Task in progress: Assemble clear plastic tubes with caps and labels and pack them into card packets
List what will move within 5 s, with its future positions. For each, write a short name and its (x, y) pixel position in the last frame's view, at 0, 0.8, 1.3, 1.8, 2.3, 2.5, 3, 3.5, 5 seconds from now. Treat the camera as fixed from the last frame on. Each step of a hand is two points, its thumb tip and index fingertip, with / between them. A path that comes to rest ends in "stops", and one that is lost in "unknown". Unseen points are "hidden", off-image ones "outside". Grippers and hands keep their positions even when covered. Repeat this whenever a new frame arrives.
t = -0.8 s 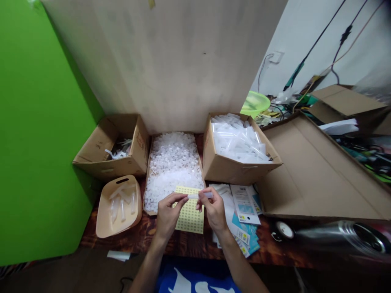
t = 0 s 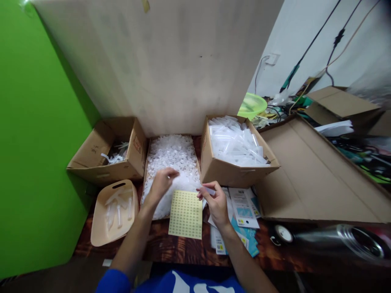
yellow sticker sheet: (186, 214) (186, 214) (186, 214) (186, 214) (188, 208) (188, 201) (182, 193) (187, 191) (188, 188)
clear plastic tube: (206, 191) (209, 201) (203, 203) (197, 209) (223, 204) (217, 211) (207, 206) (206, 209) (203, 208)
left hand: (179, 178)/(183, 179) (193, 191)/(191, 191) (191, 198)/(193, 205) (187, 210)/(190, 212) (189, 218)/(195, 205) (189, 211)/(193, 198) (190, 208)/(195, 204) (193, 207)/(196, 207) (189, 205)/(193, 206)
right hand: (202, 188)/(205, 189) (202, 197)/(200, 194) (199, 203)/(198, 200) (192, 209)/(191, 208) (221, 197)/(220, 203) (211, 208)/(207, 208) (195, 205)/(195, 206) (197, 205)/(192, 207) (195, 205)/(191, 206)

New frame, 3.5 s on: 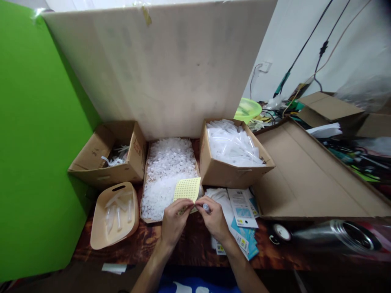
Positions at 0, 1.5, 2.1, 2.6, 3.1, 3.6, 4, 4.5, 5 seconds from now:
clear plastic tube: (205, 208) (203, 207) (202, 206) (201, 209) (201, 210) (203, 207) (175, 219) hidden hidden
left hand: (192, 206)/(195, 206) (188, 204)/(193, 205) (195, 204)/(195, 210) (199, 207)/(199, 210) (199, 207)/(199, 210) (196, 206)/(194, 200) (180, 217)/(182, 214) (150, 209)/(152, 205) (144, 193)/(146, 194)
right hand: (196, 204)/(192, 206) (195, 204)/(191, 206) (200, 203)/(195, 203) (201, 207)/(195, 206) (202, 207)/(195, 207) (200, 205)/(198, 207) (204, 206)/(205, 218) (183, 187)/(180, 182) (235, 160)/(232, 160)

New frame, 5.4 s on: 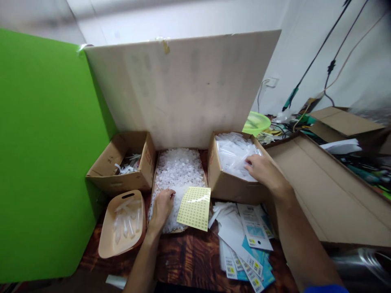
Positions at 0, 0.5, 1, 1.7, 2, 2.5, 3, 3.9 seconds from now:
clear plastic tube: (247, 165) (205, 218) (210, 210) (220, 211) (214, 204) (216, 200) (213, 207) (211, 217)
left hand: (173, 197)/(177, 196) (188, 201)/(187, 196) (196, 210)/(194, 207) (207, 206)/(208, 206) (201, 202)/(202, 202) (173, 182)/(174, 181) (175, 180)/(175, 180) (205, 218)/(202, 209)
right hand: (246, 166)/(245, 167) (202, 219)/(198, 217) (212, 208)/(214, 206) (219, 208)/(221, 209) (213, 199)/(214, 201) (211, 200)/(212, 200) (211, 208)/(210, 207) (213, 213)/(210, 217)

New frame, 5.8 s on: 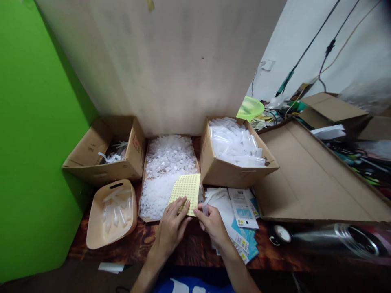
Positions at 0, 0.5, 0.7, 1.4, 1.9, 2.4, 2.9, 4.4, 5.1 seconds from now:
clear plastic tube: (205, 210) (205, 215) (204, 216) (202, 216) (201, 214) (200, 215) (200, 216) (108, 203) hidden
left hand: (185, 217)/(191, 203) (189, 213)/(194, 211) (188, 213)/(194, 211) (187, 211)/(191, 213) (192, 210)/(193, 213) (197, 213)/(197, 215) (197, 213)/(195, 209) (110, 209)/(108, 204) (166, 184)/(171, 184)
right hand: (191, 208)/(193, 213) (192, 212)/(190, 215) (192, 212)/(188, 212) (192, 212)/(188, 213) (196, 210)/(191, 213) (198, 212)/(192, 214) (199, 214)/(191, 213) (231, 155)/(233, 158) (245, 155)/(244, 152)

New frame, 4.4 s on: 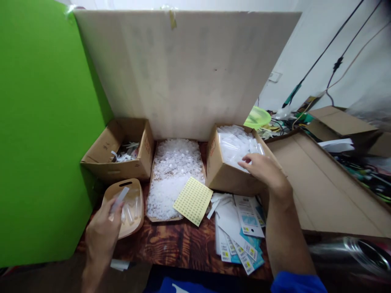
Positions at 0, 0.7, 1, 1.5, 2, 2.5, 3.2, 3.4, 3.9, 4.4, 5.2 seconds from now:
clear plastic tube: hidden (258, 166) (216, 198) (205, 204) (207, 200) (211, 188) (207, 201) (213, 206) (210, 211) (216, 212) (212, 210)
left hand: (122, 204)/(120, 199) (173, 186)/(178, 185) (180, 184)/(179, 181) (194, 198)/(190, 194) (200, 193)/(196, 193) (177, 171)/(178, 169) (196, 201)/(195, 196) (199, 207)/(200, 204) (201, 214)/(203, 208) (198, 215)/(201, 202) (190, 205)/(191, 198)
right hand: (239, 162)/(241, 164) (255, 162)/(254, 159) (206, 195)/(204, 190) (198, 204)/(203, 206) (201, 197)/(206, 201) (203, 185)/(205, 188) (210, 206)/(207, 203) (212, 202)/(208, 205) (211, 209)/(207, 209) (216, 206)/(215, 211) (202, 210)/(201, 210)

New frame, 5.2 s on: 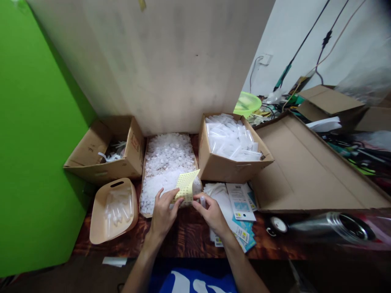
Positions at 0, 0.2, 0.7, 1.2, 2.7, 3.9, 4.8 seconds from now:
yellow sticker sheet: (187, 186) (187, 185) (192, 185) (196, 186) (192, 185) (191, 186) (188, 190)
clear plastic tube: (202, 201) (202, 202) (199, 206) (199, 207) (196, 206) (195, 209) (186, 209)
left hand: (181, 198)/(181, 191) (182, 200)/(184, 195) (185, 202)/(188, 204) (184, 202)/(186, 203) (189, 205)/(190, 209) (190, 206)/(190, 202) (187, 211)/(190, 205)
right hand: (193, 202)/(192, 202) (190, 201)/(191, 205) (189, 203)/(185, 206) (190, 203)/(186, 207) (190, 203)/(192, 209) (192, 208)/(189, 210) (197, 199)/(191, 197)

